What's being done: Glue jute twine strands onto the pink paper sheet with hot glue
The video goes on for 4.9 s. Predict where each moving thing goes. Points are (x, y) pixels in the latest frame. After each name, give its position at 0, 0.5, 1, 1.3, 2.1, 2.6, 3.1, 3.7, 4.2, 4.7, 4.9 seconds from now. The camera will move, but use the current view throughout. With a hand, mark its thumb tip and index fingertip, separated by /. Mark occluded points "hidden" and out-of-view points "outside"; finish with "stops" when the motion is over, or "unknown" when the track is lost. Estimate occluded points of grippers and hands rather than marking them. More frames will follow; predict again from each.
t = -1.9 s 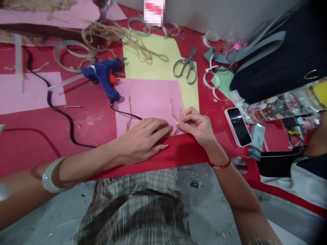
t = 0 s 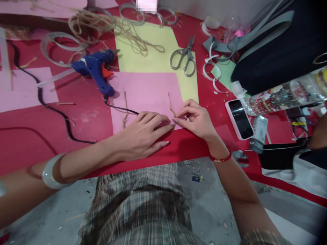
short jute twine strand: (175, 122) (176, 120) (176, 118) (175, 120) (176, 120) (176, 118) (176, 118) (176, 119) (180, 116) (177, 117) (177, 118)
left hand: (168, 143)/(174, 127) (169, 139)/(173, 128) (170, 137)/(175, 127) (171, 138)/(174, 127) (174, 110)/(171, 112) (172, 110)/(172, 108) (171, 109)/(172, 108) (169, 109)/(173, 110) (182, 110)/(177, 112) (177, 111)/(170, 111) (176, 109)/(172, 106)
right hand: (171, 120)/(176, 120) (173, 116)/(177, 115) (171, 115)/(176, 116) (171, 115)/(175, 115) (169, 116)/(173, 114) (172, 112)/(179, 111) (170, 113)/(179, 111) (169, 111)/(179, 112) (166, 64)/(183, 77) (142, 26)/(154, 42) (175, 92)/(181, 94)

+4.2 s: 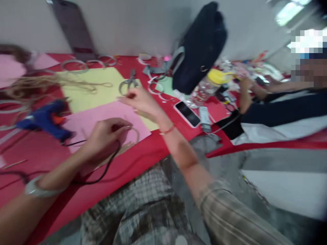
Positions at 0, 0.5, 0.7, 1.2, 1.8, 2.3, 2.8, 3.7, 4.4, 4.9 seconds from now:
grey-handled scissors: (130, 82) (130, 82) (130, 82) (130, 82) (129, 83) (131, 87) (132, 87) (134, 87) (162, 128) (157, 132)
left hand: (134, 127)/(134, 129) (133, 129)/(129, 131) (131, 128)/(129, 127) (127, 129)/(131, 129) (127, 129)/(131, 129) (126, 132)/(128, 132) (126, 134)/(129, 135) (129, 130)/(128, 131) (128, 128)/(129, 129) (128, 127)/(128, 129)
right hand: (109, 100)/(126, 104) (80, 79)/(95, 87) (127, 115)/(132, 115) (126, 132)/(138, 125) (121, 86)/(132, 87) (131, 89)/(135, 87) (80, 46)/(95, 43) (138, 94)/(138, 91) (166, 138)/(166, 127) (160, 141)/(164, 132)

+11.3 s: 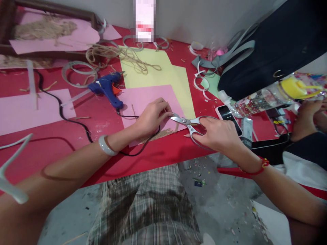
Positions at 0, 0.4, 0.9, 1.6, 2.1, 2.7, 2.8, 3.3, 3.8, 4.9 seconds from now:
grey-handled scissors: (190, 123) (190, 124) (189, 123) (188, 124) (188, 124) (197, 124) (196, 126) (201, 118) (208, 101) (208, 106)
left hand: (171, 113)/(171, 116) (170, 113)/(171, 116) (171, 113)/(172, 115) (171, 113)/(171, 116) (171, 113)/(171, 115) (165, 101)/(163, 104) (165, 101)/(163, 104) (163, 98)/(162, 103) unknown
right hand: (193, 130)/(198, 126) (192, 131)/(199, 128) (190, 132)/(200, 125) (191, 131)/(199, 128) (189, 132)/(199, 128) (197, 133)/(208, 129) (198, 135)/(207, 131) (198, 127)/(210, 129) (207, 107)/(212, 111) (172, 116)/(176, 121)

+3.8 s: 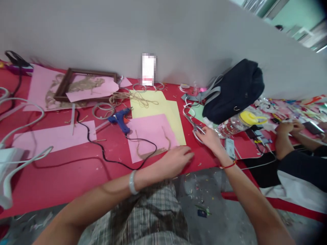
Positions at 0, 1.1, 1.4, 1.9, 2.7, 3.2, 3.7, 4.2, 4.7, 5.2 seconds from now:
blue hot glue gun: (120, 118) (120, 118) (120, 118) (120, 118) (121, 111) (191, 132) (179, 111) (179, 113) (175, 115) (172, 116)
pink paper sheet with twine outline: (151, 137) (151, 137) (151, 137) (151, 137) (151, 137) (151, 136) (144, 124) stops
short jute twine strand: (169, 141) (169, 140) (168, 141) (160, 129) stops
right hand: (195, 130)/(200, 133) (168, 137)/(171, 142) (168, 137)/(172, 141) (173, 133)/(172, 140) (119, 117)/(125, 117) (191, 133)/(184, 140) (179, 107)/(176, 116) (181, 110)/(177, 118) (174, 117)/(174, 124) unknown

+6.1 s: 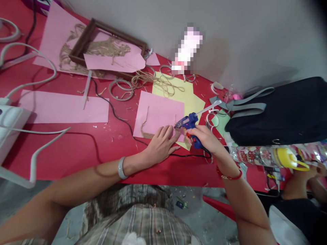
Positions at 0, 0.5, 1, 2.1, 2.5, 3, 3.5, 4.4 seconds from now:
blue hot glue gun: (190, 125) (186, 125) (189, 127) (211, 142) (210, 143) (203, 141) stops
left hand: (179, 148)/(179, 132) (179, 148)/(177, 133) (179, 148)/(176, 132) (179, 144)/(175, 127) (174, 132)/(173, 122) (177, 126)/(170, 119) (173, 125)/(170, 118) (172, 125)/(169, 120)
right hand: (186, 130)/(190, 141) (182, 131)/(188, 139) (182, 134)/(183, 138) (205, 145)/(200, 145) (204, 146)/(199, 145) (197, 145)/(192, 144) stops

